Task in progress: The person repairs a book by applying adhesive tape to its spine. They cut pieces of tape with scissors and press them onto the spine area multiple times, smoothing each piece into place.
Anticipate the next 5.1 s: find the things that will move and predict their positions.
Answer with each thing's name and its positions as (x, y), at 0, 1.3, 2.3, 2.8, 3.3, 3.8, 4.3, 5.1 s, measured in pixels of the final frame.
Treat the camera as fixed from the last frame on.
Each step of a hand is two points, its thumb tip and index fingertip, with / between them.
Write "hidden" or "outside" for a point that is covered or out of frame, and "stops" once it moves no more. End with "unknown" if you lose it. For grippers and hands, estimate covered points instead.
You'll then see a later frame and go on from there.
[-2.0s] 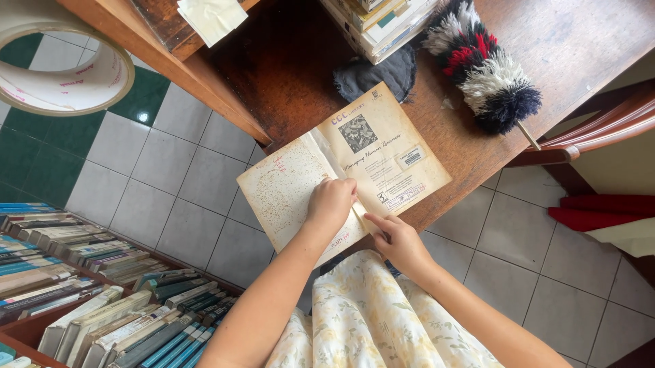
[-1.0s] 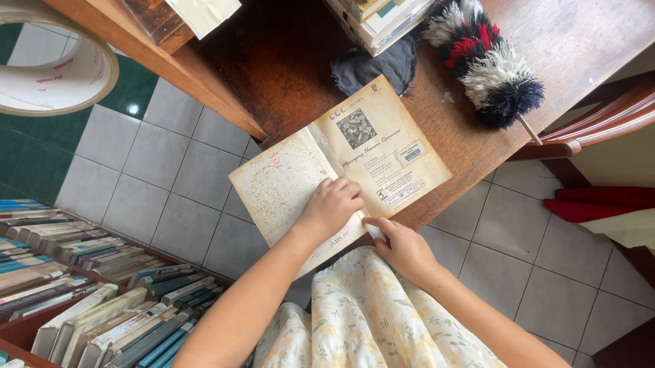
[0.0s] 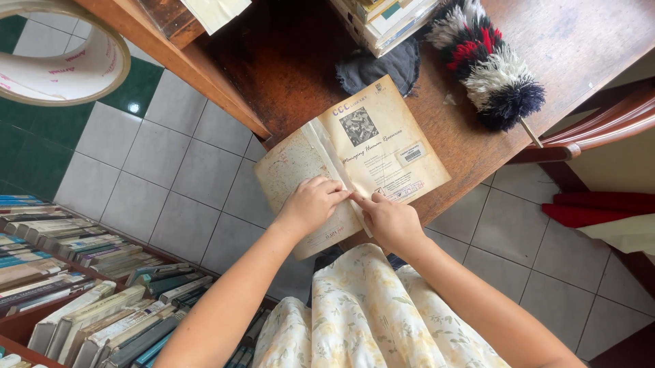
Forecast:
Managing Human Resources book: (348, 168) (342, 170) (343, 181) stops
blue-handled scissors: hidden hidden hidden hidden hidden (479, 208) (446, 198) (442, 201)
small masking tape offcut: hidden hidden (371, 236) (374, 240) (375, 243) (381, 245) (375, 238) (376, 238)
left hand: (337, 200)/(346, 197) (344, 212)/(351, 199) (363, 233)/(371, 247) (370, 236)/(374, 244) (371, 240)/(375, 241) (378, 244)/(387, 255) (378, 243)/(384, 244) (380, 243)/(386, 247)
right hand: (367, 215)/(353, 195) (379, 235)/(360, 211) outside unknown

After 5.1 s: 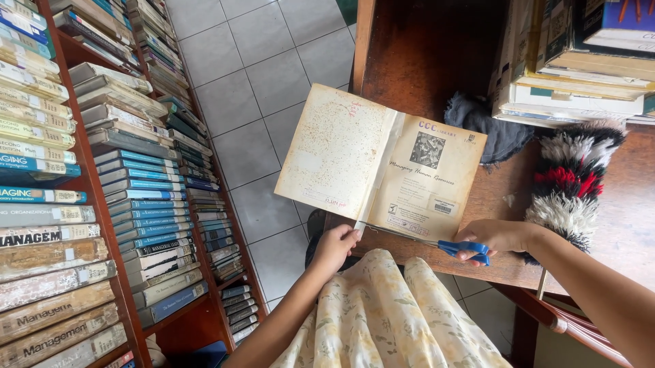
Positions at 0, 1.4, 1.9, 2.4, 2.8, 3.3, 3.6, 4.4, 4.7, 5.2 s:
Managing Human Resources book: (380, 168) (380, 168) (384, 166) (422, 182) (423, 180) (424, 172) stops
blue-handled scissors: (435, 243) (496, 222) outside outside stops
small masking tape offcut: (359, 227) (352, 258) hidden hidden hidden (370, 200) (376, 167) hidden hidden hidden
left hand: (358, 233)/(359, 240) (348, 256)/(342, 265) (352, 236)/(342, 243) (373, 251)/(364, 258) (371, 251)/(360, 257) (374, 205)/(367, 215) (375, 171)/(371, 177) (354, 165)/(353, 171) (348, 158)/(350, 163) (367, 32)/(382, 31)
right hand: (451, 261)/(460, 263) (529, 251)/(505, 237) outside (505, 154)/(492, 142) (378, 177)/(372, 151) (363, 208)/(356, 188) (380, 169)/(379, 163) outside outside outside

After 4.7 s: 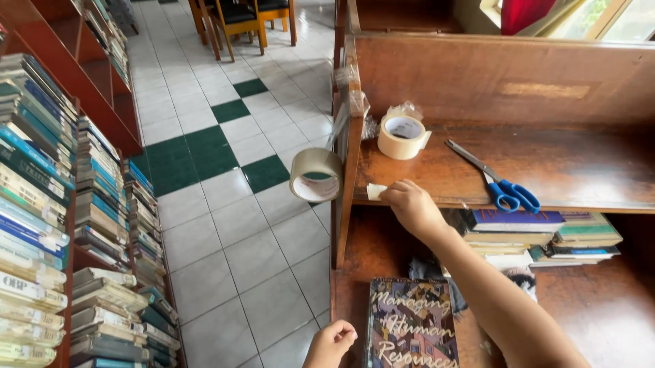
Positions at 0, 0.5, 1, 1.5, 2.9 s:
square patch of cream masking tape: (378, 191) (395, 192) (363, 226) (365, 245) hidden
left hand: (353, 331)/(355, 336) (361, 250)/(368, 247) (368, 231)/(365, 232) (367, 251)/(368, 238) (361, 357)/(360, 346)
right hand: (389, 197)/(384, 197) (408, 179)/(404, 169) (378, 225)/(376, 219) (390, 255)/(370, 250) (424, 261)/(410, 250)

